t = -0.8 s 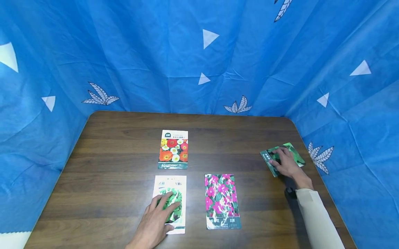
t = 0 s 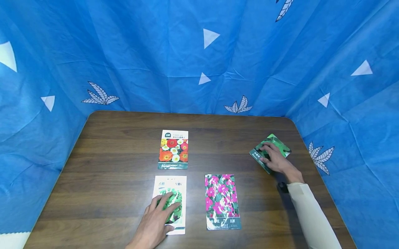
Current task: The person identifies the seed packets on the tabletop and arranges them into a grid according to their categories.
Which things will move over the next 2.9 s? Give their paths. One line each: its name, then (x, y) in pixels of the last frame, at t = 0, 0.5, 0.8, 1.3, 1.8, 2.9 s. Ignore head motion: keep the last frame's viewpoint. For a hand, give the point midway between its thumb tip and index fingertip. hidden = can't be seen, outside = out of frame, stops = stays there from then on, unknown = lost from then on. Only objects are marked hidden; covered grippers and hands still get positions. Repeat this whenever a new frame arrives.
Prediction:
dark green seed packet with leaf picture: (271, 153) (258, 148) (251, 147) (239, 144) (228, 144) (217, 149)
right hand: (262, 155) (250, 152) (243, 152) (232, 151) (222, 153) (211, 160)

